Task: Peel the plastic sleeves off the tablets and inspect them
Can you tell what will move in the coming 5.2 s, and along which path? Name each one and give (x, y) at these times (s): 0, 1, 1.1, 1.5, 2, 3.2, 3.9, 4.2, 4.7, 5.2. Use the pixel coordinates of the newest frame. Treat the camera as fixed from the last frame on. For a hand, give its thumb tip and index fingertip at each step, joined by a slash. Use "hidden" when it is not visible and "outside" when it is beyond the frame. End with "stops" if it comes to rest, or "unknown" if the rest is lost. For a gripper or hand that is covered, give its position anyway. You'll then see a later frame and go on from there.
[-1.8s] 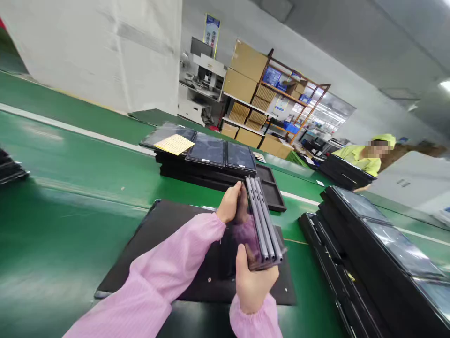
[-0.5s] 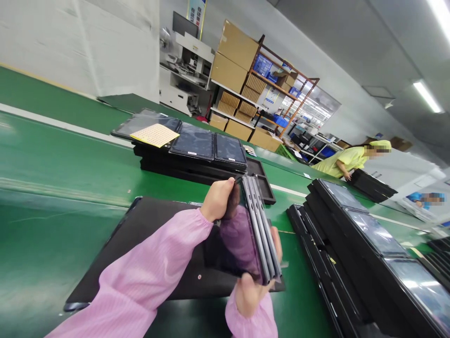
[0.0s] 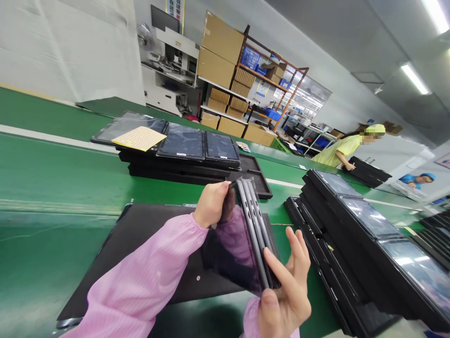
stack of grey tablets: (246, 235) (249, 239) (250, 240) (251, 242) (260, 248) (264, 268) (232, 246) (216, 236) (213, 226) (212, 231)
left hand: (232, 178)/(225, 200) (235, 182)/(228, 202) (236, 181)/(228, 203) (237, 185)/(232, 204) (257, 189)/(240, 208) (218, 197)/(225, 213) unknown
right hand: (267, 283)/(261, 252) (272, 284)/(266, 294) (287, 295)/(277, 287) (277, 263)/(257, 231) (282, 252)/(271, 243) (269, 301)/(270, 271) unknown

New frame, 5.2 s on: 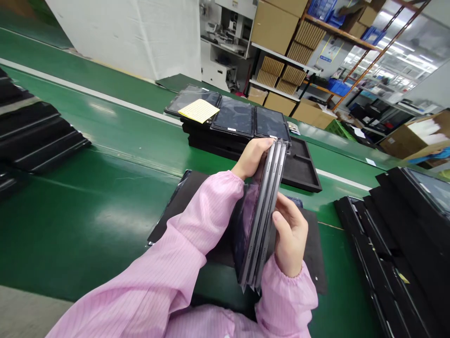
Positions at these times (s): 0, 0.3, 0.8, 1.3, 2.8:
stack of grey tablets: (260, 214) (257, 205) (261, 203) (257, 210) (264, 244)
left hand: (277, 131)/(270, 155) (262, 127)/(254, 151) (265, 127)/(253, 150) (267, 124)/(263, 153) (297, 160)/(290, 175)
right hand: (273, 208)/(271, 191) (265, 202)/(264, 184) (271, 200)/(265, 185) (266, 207)/(266, 190) (275, 231)/(289, 192)

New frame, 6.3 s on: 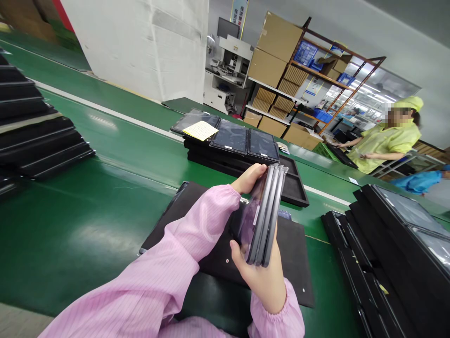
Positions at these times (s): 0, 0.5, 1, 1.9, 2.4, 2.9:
stack of grey tablets: (263, 216) (265, 219) (266, 237) (252, 295) (256, 225) (246, 222)
left hand: (268, 163)/(258, 179) (269, 165)/(259, 181) (276, 178)/(270, 197) (262, 311)/(253, 252) (246, 152)/(262, 146) (269, 151)/(260, 175)

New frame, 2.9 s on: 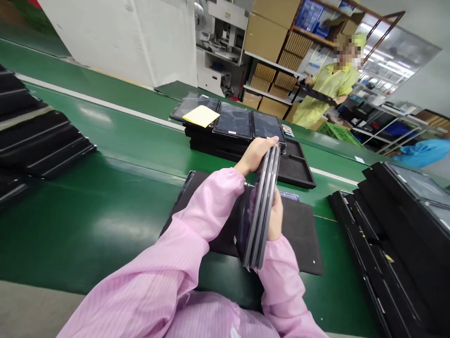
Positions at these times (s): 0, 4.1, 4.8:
stack of grey tablets: (259, 207) (260, 193) (264, 197)
right hand: (264, 188)/(261, 179) (269, 233)/(276, 185) (275, 241)/(277, 187)

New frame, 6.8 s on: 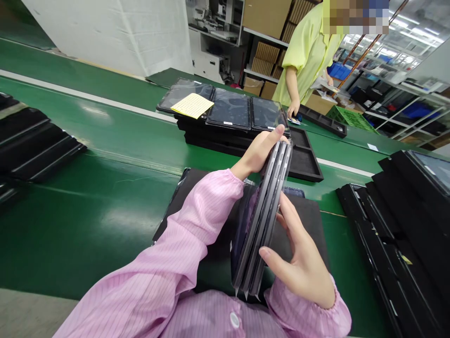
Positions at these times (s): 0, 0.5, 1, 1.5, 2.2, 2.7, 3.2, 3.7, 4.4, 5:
stack of grey tablets: (262, 220) (260, 224) (261, 229) (265, 233) (267, 225) (276, 243) (277, 253) (286, 254) (301, 274) (295, 265)
left hand: (289, 114)/(285, 157) (291, 110)/(288, 159) (294, 115)/(289, 164) (298, 119)/(290, 166) (293, 118)/(290, 162) (335, 157)/(309, 176) (341, 209)/(334, 183) (342, 215)/(335, 191) (363, 262)/(354, 221) (346, 241)/(336, 200)
right hand: (260, 244)/(280, 188) (262, 232)/(292, 184) (262, 238)/(284, 187) (268, 241)/(288, 191) (271, 232)/(287, 184) (298, 205)/(308, 170) (310, 212)/(329, 178) (315, 220)/(329, 181) (336, 230)/(354, 215) (337, 218)/(348, 201)

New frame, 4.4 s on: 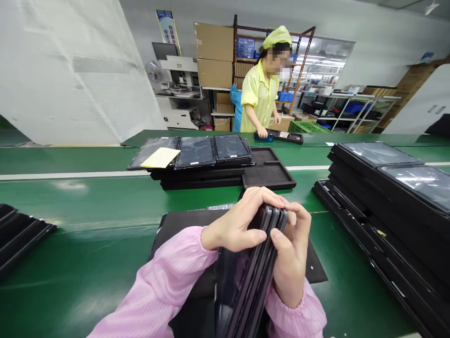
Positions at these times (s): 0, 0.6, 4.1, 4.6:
stack of grey tablets: (247, 274) (248, 269) (198, 236) (199, 236)
clear plastic sleeve: hidden hidden (172, 250) (116, 302)
left hand: (276, 243)/(283, 213) (270, 231)/(275, 201) (179, 277)/(189, 248) (179, 275)/(186, 247)
right hand: (275, 225)/(285, 208) (278, 216)/(282, 198) (146, 333)/outside outside

